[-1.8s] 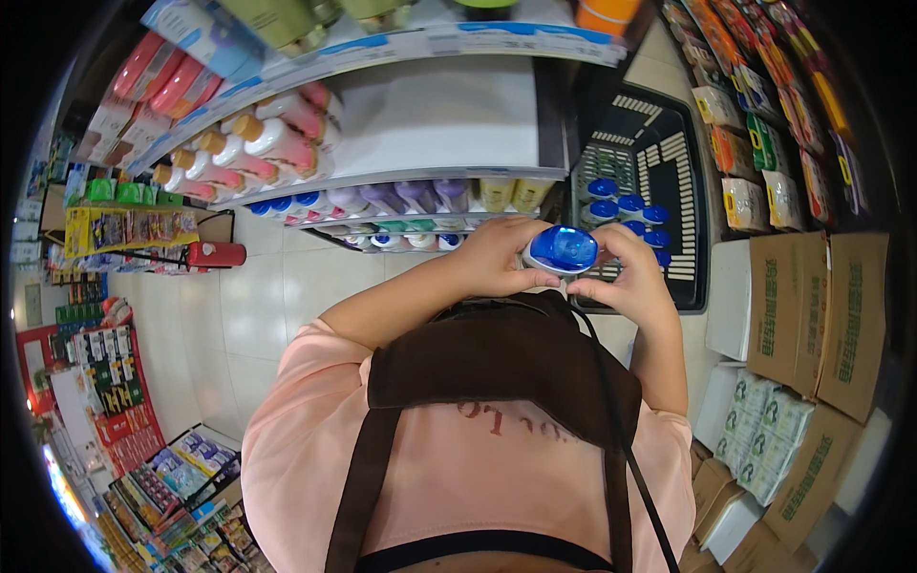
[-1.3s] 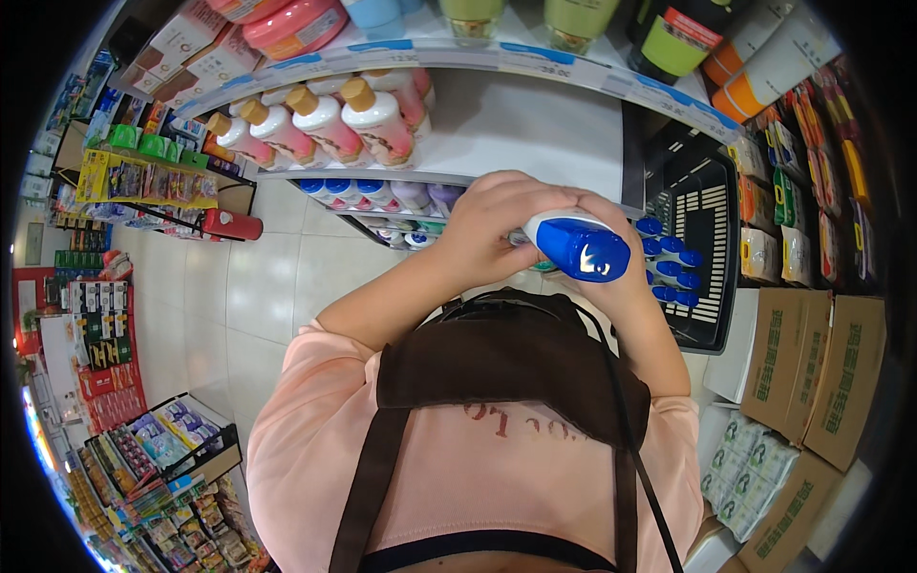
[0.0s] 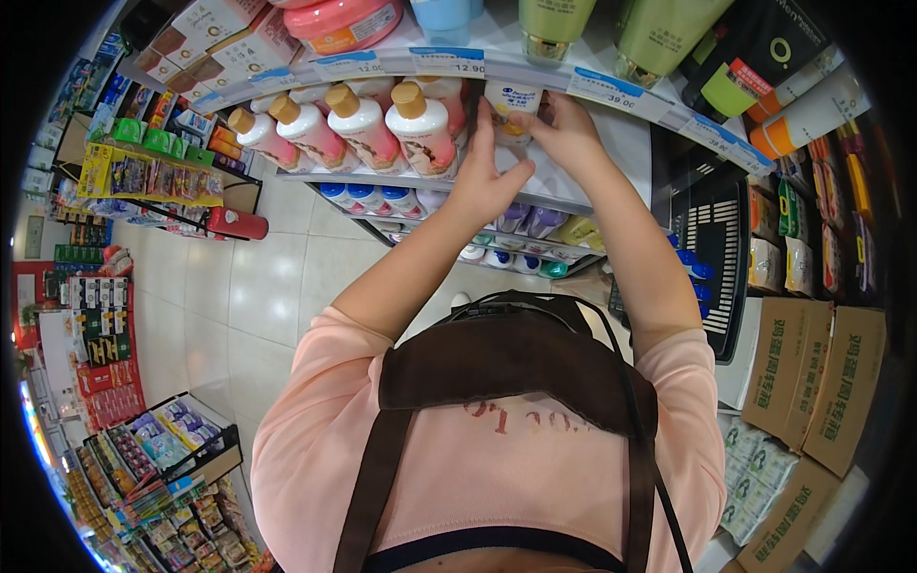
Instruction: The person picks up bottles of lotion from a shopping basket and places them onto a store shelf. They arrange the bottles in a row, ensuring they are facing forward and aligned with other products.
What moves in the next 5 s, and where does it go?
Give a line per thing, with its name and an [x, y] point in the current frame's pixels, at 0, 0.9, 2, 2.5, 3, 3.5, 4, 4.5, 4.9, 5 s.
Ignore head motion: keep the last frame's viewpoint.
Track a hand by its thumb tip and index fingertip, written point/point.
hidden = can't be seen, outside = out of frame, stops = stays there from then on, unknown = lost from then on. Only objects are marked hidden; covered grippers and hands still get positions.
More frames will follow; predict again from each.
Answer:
white bottle with blue cap: hidden [673, 292] hidden [668, 296] [694, 306] [688, 300] [627, 253] [548, 160] [515, 136] [513, 136]
left hand: [530, 166]/[480, 102] [542, 265]/[564, 233] [636, 289]/[636, 280] [642, 296]/[644, 281] [670, 318]/[675, 293] [660, 323]/[660, 292] [608, 284]/[606, 228] [537, 227]/[493, 153] [522, 209]/[471, 140] [521, 208]/[470, 139]
right hand: [510, 118]/[522, 93] [604, 235]/[609, 211] [653, 291]/[648, 285] [657, 303]/[659, 288] [685, 318]/[690, 294] [683, 317]/[695, 280] [594, 274]/[601, 241] [529, 189]/[539, 154] [508, 171]/[518, 137] [507, 171]/[516, 137]

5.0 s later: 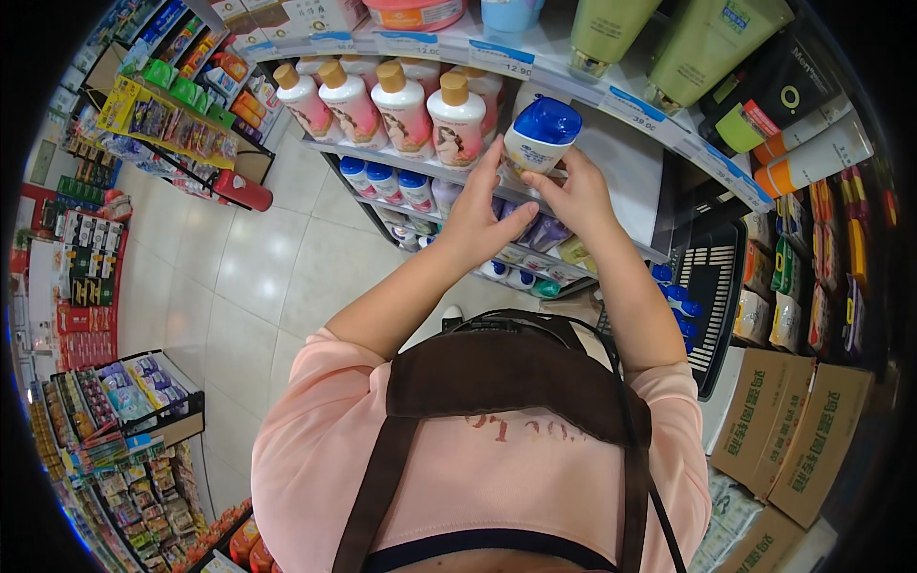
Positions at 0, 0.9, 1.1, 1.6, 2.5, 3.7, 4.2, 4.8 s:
white bottle with blue cap: [540, 140] [534, 135] [533, 132] [533, 132] [532, 127] stops
left hand: [533, 211]/[497, 140] [517, 216]/[518, 178] [519, 215]/[522, 184] [520, 217]/[529, 180] [533, 214]/[543, 169] [603, 323]/[615, 317] [645, 343]/[651, 332] [646, 346]/[653, 325]
right hand: [525, 175]/[539, 147] [549, 167]/[551, 150] [531, 177]/[538, 153] [546, 175]/[548, 149] [538, 137]/[541, 117] [681, 323]/[684, 315] [658, 348]/[669, 339] [654, 344]/[659, 331]

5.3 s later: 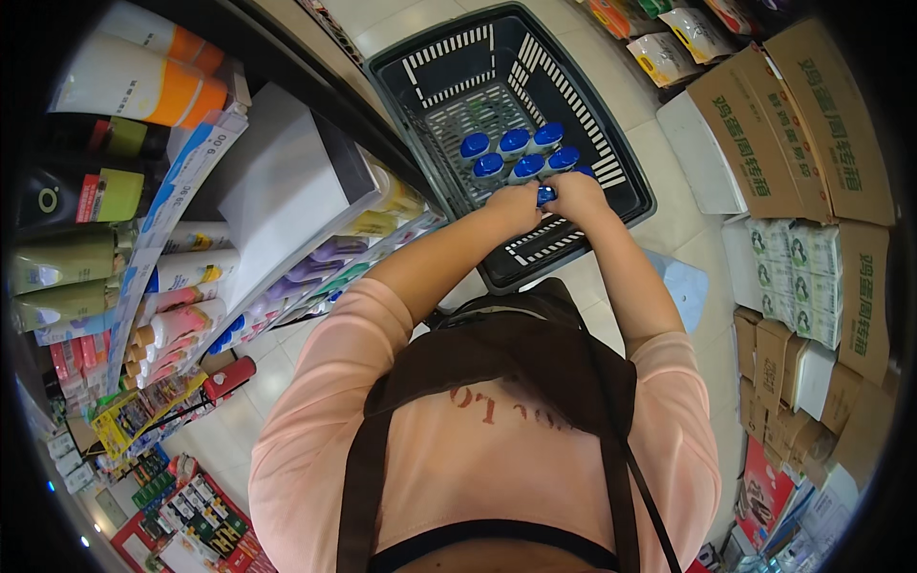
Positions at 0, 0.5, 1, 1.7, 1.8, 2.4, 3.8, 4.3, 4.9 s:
white bottle with blue cap: [546, 196] [537, 203] [484, 234] [291, 323] [276, 323] [212, 290] [197, 290] [189, 303] [189, 303]
left hand: [537, 213]/[533, 193] [532, 224]/[526, 193] [502, 262]/[490, 210] [315, 349]/[274, 307] [301, 348]/[261, 311] [257, 333]/[200, 313] [266, 318]/[218, 298] [293, 338]/[277, 318] [441, 274]/[449, 252]
right hand: [552, 208]/[548, 189] [550, 219]/[552, 191] [499, 257]/[499, 210] [346, 314]/[316, 276] [328, 317]/[300, 280] [240, 301]/[225, 267] [246, 287]/[238, 250] [298, 290]/[285, 264] [503, 223]/[505, 210]

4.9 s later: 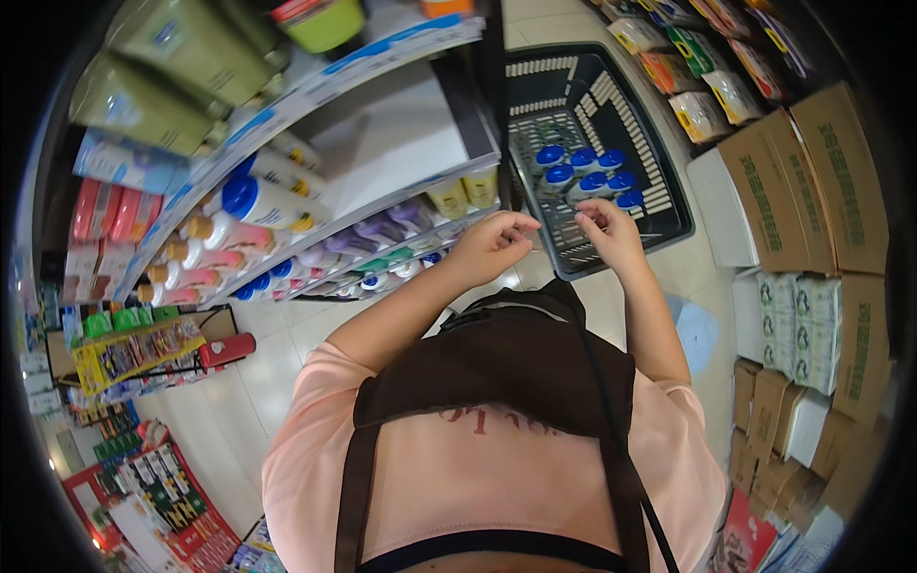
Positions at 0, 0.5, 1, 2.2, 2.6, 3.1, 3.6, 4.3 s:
white bottle with blue cap: [628, 202] [628, 202] [623, 203] [610, 212] [579, 207] [516, 228] [415, 173] [344, 143]
left hand: [527, 245]/[536, 228] [618, 231]/[609, 209] [623, 229]/[609, 199] [600, 230]/[601, 197] [585, 232]/[576, 193] [523, 252]/[509, 199] [427, 229]/[355, 174] [393, 198]/[328, 164]
right hand: [577, 218]/[578, 208] [626, 210]/[633, 197] [623, 215]/[630, 194] [618, 227]/[616, 203] [591, 226]/[590, 186] [512, 245]/[504, 205] [412, 188]/[394, 149] [360, 168]/[358, 133]

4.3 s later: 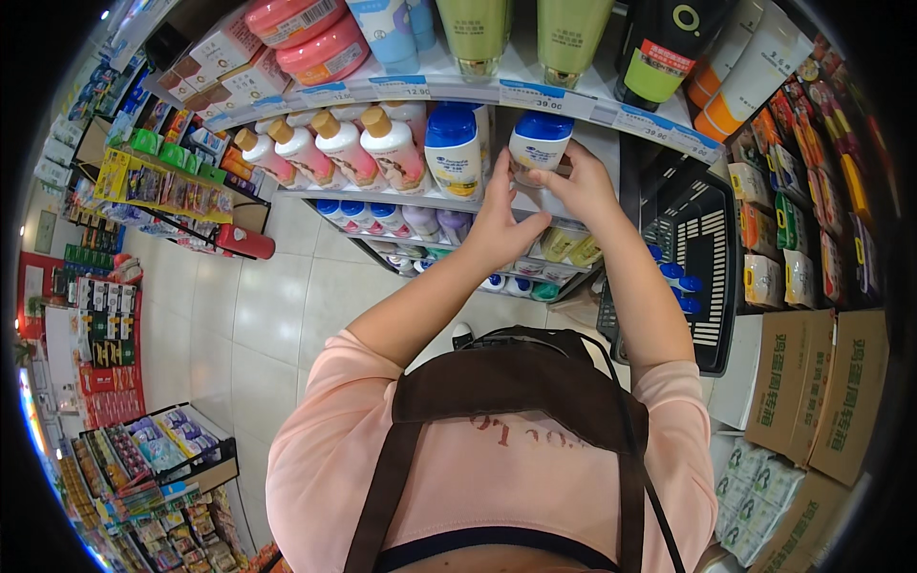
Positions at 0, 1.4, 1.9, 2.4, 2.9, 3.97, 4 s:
white bottle with blue cap: [537, 148] [525, 133] stops
white bottle with blue cap: [670, 295] [670, 295] [670, 295] [666, 294] [661, 295] [667, 316] [669, 316]
left hand: [545, 218]/[502, 152] [538, 255]/[533, 196] [619, 321]/[633, 313] [654, 320]/[655, 287] [659, 314]/[653, 280] [650, 326]/[661, 303] [650, 326]/[661, 303]
right hand: [530, 175]/[540, 144] [578, 202]/[592, 164] [659, 313]/[660, 310] [661, 307]/[670, 295] [655, 305]/[666, 288] [663, 330]/[676, 313] [665, 331]/[679, 313]

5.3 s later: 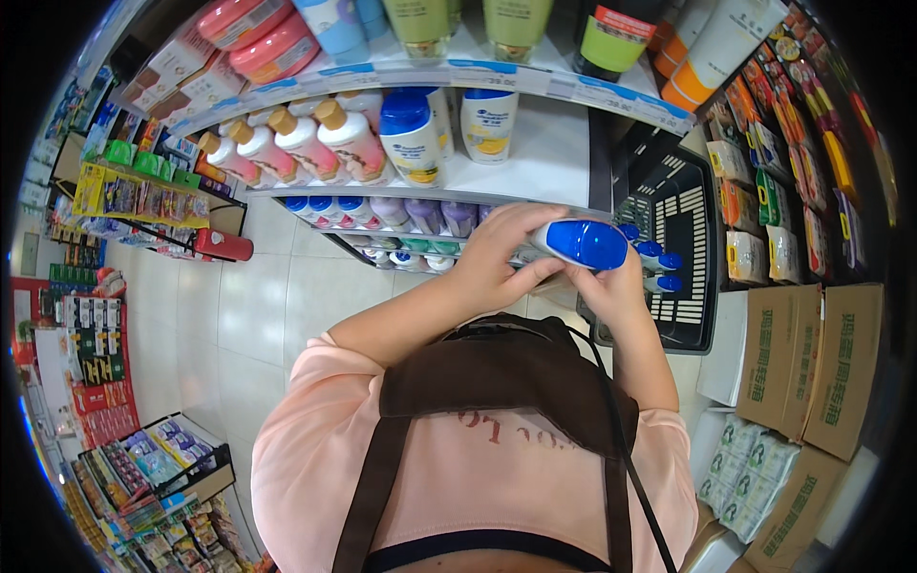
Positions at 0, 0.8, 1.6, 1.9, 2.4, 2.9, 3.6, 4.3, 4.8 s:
white bottle with blue cap: [576, 244] [491, 152] [487, 143] stops
left hand: [559, 271]/[558, 212] [488, 232]/[452, 163] [488, 228]/[455, 164] [486, 232]/[456, 163] [480, 237]/[456, 171] [542, 293]/[562, 276] [644, 276]/[622, 245] [632, 272]/[624, 253] [632, 276]/[629, 255]
right hand: [564, 266]/[573, 227] [488, 188]/[500, 151] [489, 179]/[499, 146] [488, 179]/[496, 148] [504, 184]/[512, 151] [607, 282]/[608, 272] [629, 273]/[637, 260] [620, 267]/[625, 246] [630, 277]/[639, 262]

